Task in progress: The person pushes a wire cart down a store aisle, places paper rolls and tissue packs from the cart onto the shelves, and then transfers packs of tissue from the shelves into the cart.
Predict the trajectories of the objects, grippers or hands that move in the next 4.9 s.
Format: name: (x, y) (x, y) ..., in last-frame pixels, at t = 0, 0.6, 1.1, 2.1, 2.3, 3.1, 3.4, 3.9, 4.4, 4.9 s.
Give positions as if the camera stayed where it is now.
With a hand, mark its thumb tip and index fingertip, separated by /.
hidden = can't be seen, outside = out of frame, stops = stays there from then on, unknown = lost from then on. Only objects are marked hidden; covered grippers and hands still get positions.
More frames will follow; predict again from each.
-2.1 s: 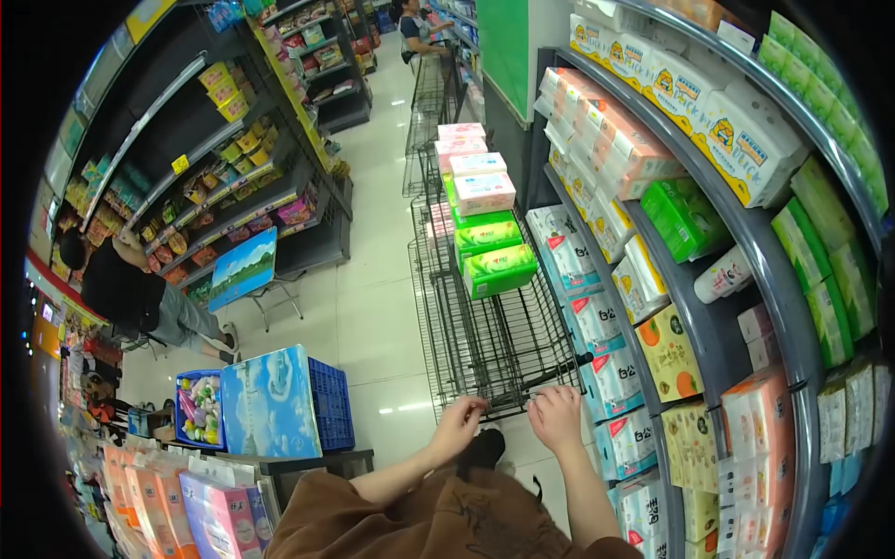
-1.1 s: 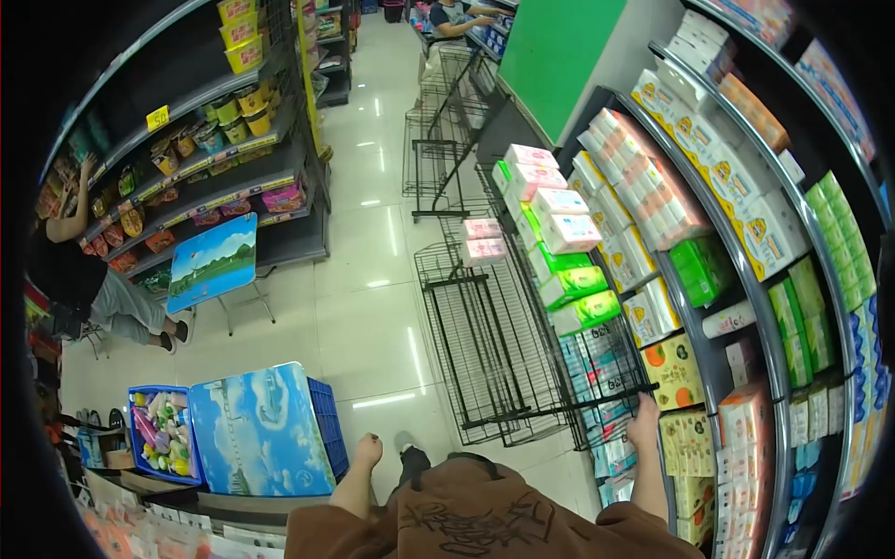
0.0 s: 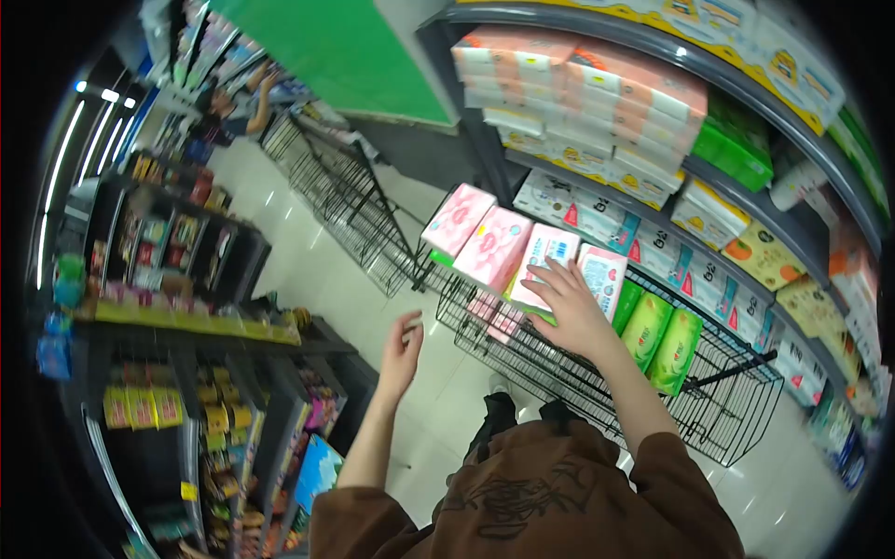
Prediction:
pink floral tissue pack: (459, 218) (453, 210) (490, 232) (534, 463) (544, 519) outside (676, 545) (735, 498) (786, 488) (800, 448)
pink floral tissue pack: (494, 246) (494, 246) (481, 278) hidden hidden hidden hidden hidden hidden hidden
pink and white tissue pack: (545, 266) (545, 266) (525, 298) hidden hidden outside (663, 558) (729, 515) (776, 501) (795, 457)
pink and white tissue pack: (600, 279) (598, 288) (551, 258) (557, 502) (548, 551) outside outside (737, 527) (785, 511) (805, 469)
left hand: (422, 332)/(420, 318) (446, 224)/(433, 181) (473, 236)/(447, 174) (553, 442)/(562, 461) (570, 516)/(566, 523) outside (712, 550)/(703, 557) (756, 477)/(749, 482) (808, 472)/(797, 474) (819, 436)/(813, 432)
right hand: (542, 312)/(538, 279) (571, 310)/(601, 284) (534, 261)/(573, 246) (550, 534)/(580, 521) outside outside outside (750, 538)/(746, 522) (797, 520)/(792, 508) (821, 477)/(814, 466)

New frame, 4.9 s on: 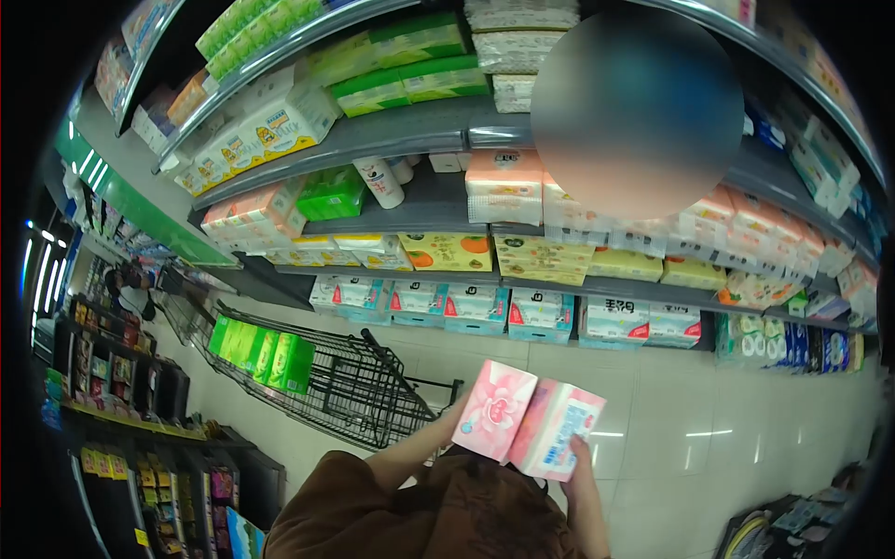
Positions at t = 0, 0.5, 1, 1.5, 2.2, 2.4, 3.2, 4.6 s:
pink floral tissue pack: (495, 411) (383, 257) (402, 196) (401, 189) (407, 180) (413, 184) (425, 195) (433, 184)
pink and white tissue pack: (531, 423) (410, 252) (426, 213) (424, 208) hidden hidden hidden hidden
pink and white tissue pack: (565, 433) (437, 251) (438, 194) (435, 187) (445, 172) (448, 181) (469, 194) (463, 186)
left hand: (498, 386)/(513, 384) (383, 242)/(397, 238) (374, 195)/(386, 194) (426, 218)/(384, 191) (457, 175)/(432, 154) (449, 164)/(435, 150) (456, 190)/(452, 186) (388, 515)/(389, 511)
right hand: (571, 437)/(560, 425) (435, 244)/(445, 241) (441, 164)/(438, 172) (436, 177)/(450, 181) (465, 296)/(468, 285) (472, 308)/(473, 301) (522, 320)/(526, 314) (383, 487)/(382, 482)

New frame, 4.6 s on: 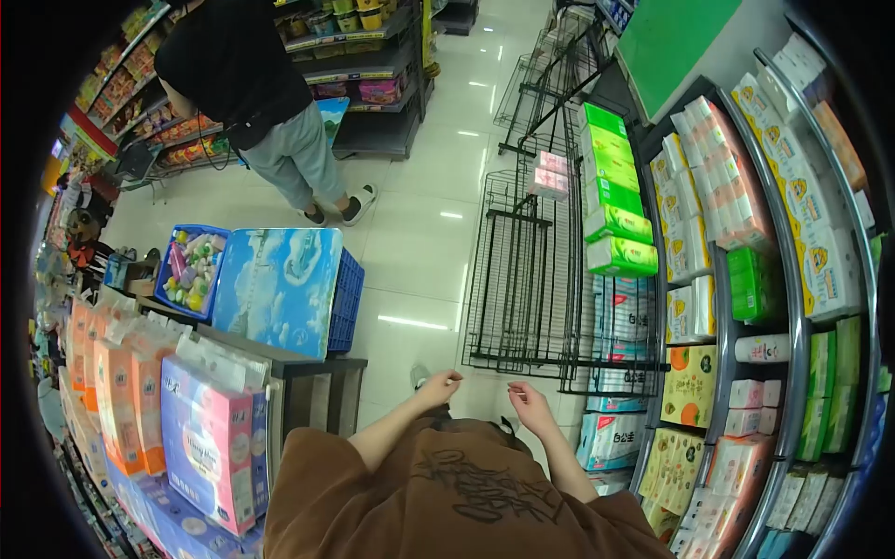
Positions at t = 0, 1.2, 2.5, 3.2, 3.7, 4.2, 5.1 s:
small pink tissue pack: (551, 164) (547, 128) (487, 207) (475, 285) (481, 486) (596, 523) (766, 394)
small pink tissue pack with yellow sticker: (550, 183) (544, 146) (461, 214) (413, 345) (437, 500) (571, 548) (760, 425)
left hand: (459, 383)/(460, 378) (366, 217)/(361, 220) (507, 191)/(508, 207) (483, 297)/(479, 311) (455, 467)/(470, 479) (579, 507)/(584, 496) (750, 388)/(749, 378)
right hand: (512, 394)/(511, 386) (548, 149)/(547, 167) (452, 231)/(446, 253) (405, 346)/(414, 356) (414, 481)/(403, 510) (544, 541)/(542, 552) (745, 431)/(744, 436)

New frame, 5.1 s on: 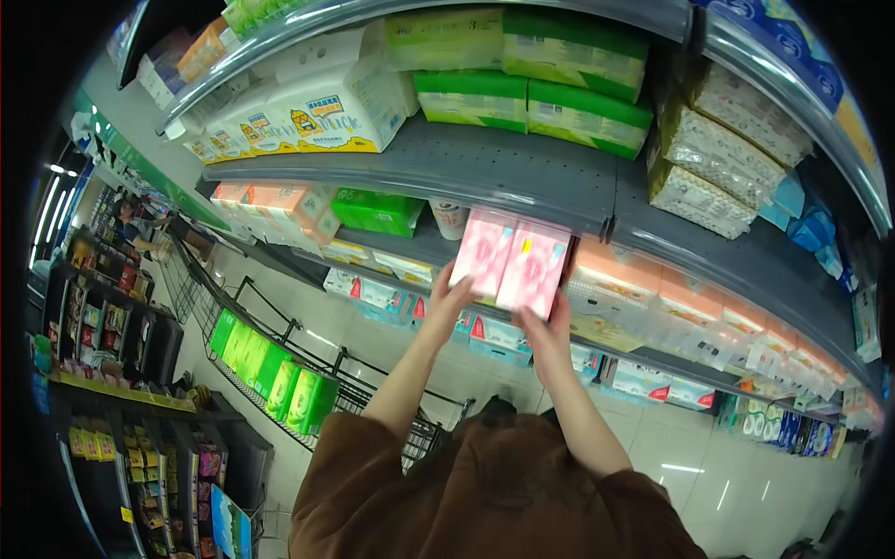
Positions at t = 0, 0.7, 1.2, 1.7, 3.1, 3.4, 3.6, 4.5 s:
black wire cart: (336, 391) (336, 391) (336, 391) (357, 443) (448, 515) (516, 543) (592, 534) (684, 494)
small pink tissue pack: (482, 252) (505, 236) (513, 226) (513, 226) hidden hidden hidden hidden
small pink tissue pack with yellow sticker: (533, 268) (547, 250) (553, 237) (553, 237) hidden hidden hidden hidden
left hand: (469, 280)/(464, 263) (517, 242)/(493, 220) (478, 386)/(469, 363) (431, 428)/(415, 422) (502, 509)/(500, 510) (562, 537)/(548, 529) (624, 520)/(604, 515) (713, 470)/(693, 475)
right hand: (527, 311)/(551, 286) (535, 264)/(542, 251) (587, 392)/(584, 387) (574, 420)/(569, 416) outside outside/(666, 557) outside (739, 543)/(736, 541)

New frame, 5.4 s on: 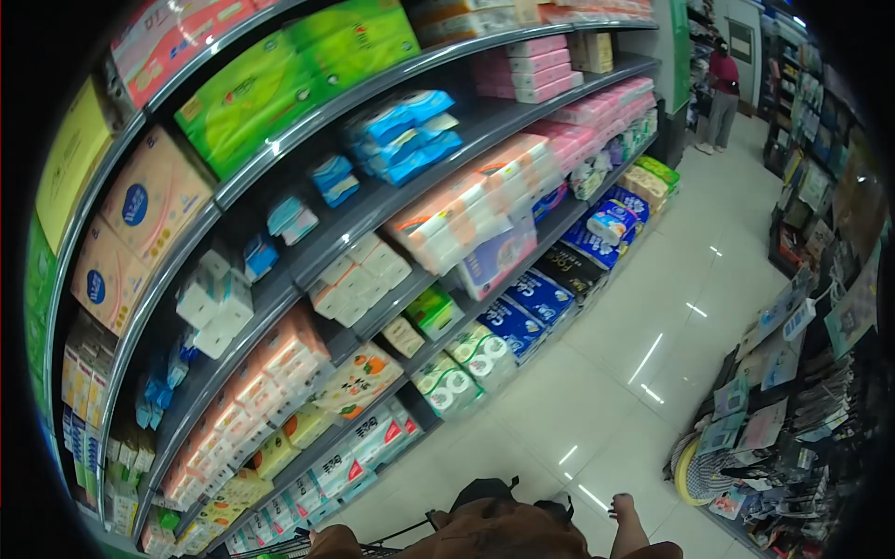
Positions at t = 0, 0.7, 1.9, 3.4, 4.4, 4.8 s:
black wire cart: (329, 542) (454, 476) (600, 316) (640, 167) (660, 137) (649, 139)
left hand: (338, 505)/(354, 518) (418, 455)/(433, 473) (570, 314)/(587, 333) (614, 184)/(605, 192) (678, 180)/(674, 183) (652, 175)/(648, 176)
right hand: (613, 497)/(613, 497) (653, 481)/(651, 483) (718, 290)/(715, 296) (668, 185)/(666, 189) (668, 162)/(665, 162) (639, 168)/(635, 170)

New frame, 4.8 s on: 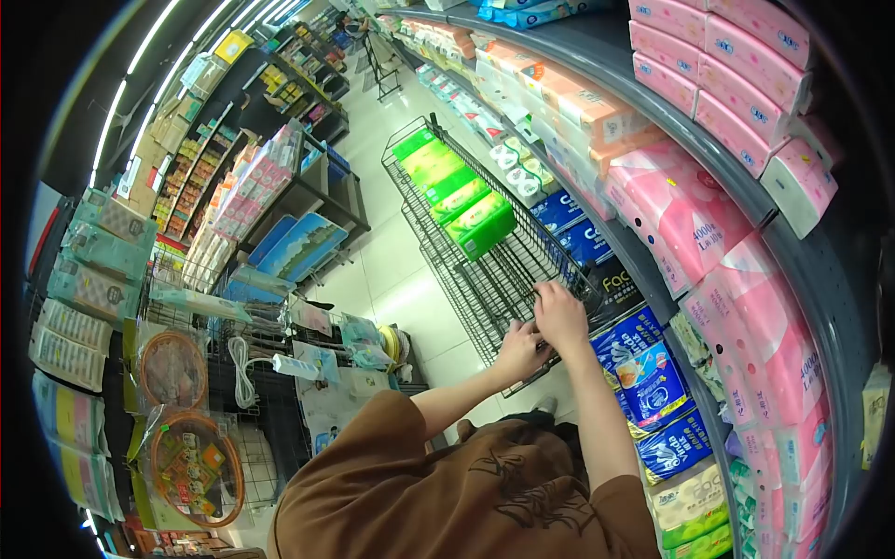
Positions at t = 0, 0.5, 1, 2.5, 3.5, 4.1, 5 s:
pair of green tissue packs: (474, 217) (474, 217) (472, 202) (571, 345) hidden hidden (772, 97)
left hand: (548, 349)/(551, 340) (542, 335)/(541, 323) (458, 232)/(447, 201) (497, 377)/(540, 322) (538, 370)/(565, 329) (509, 341)/(525, 310) (430, 189)/(424, 172)
right hand: (541, 299)/(540, 288) (540, 277)/(549, 269) (544, 275)/(550, 272) (536, 384)/(586, 352) unknown

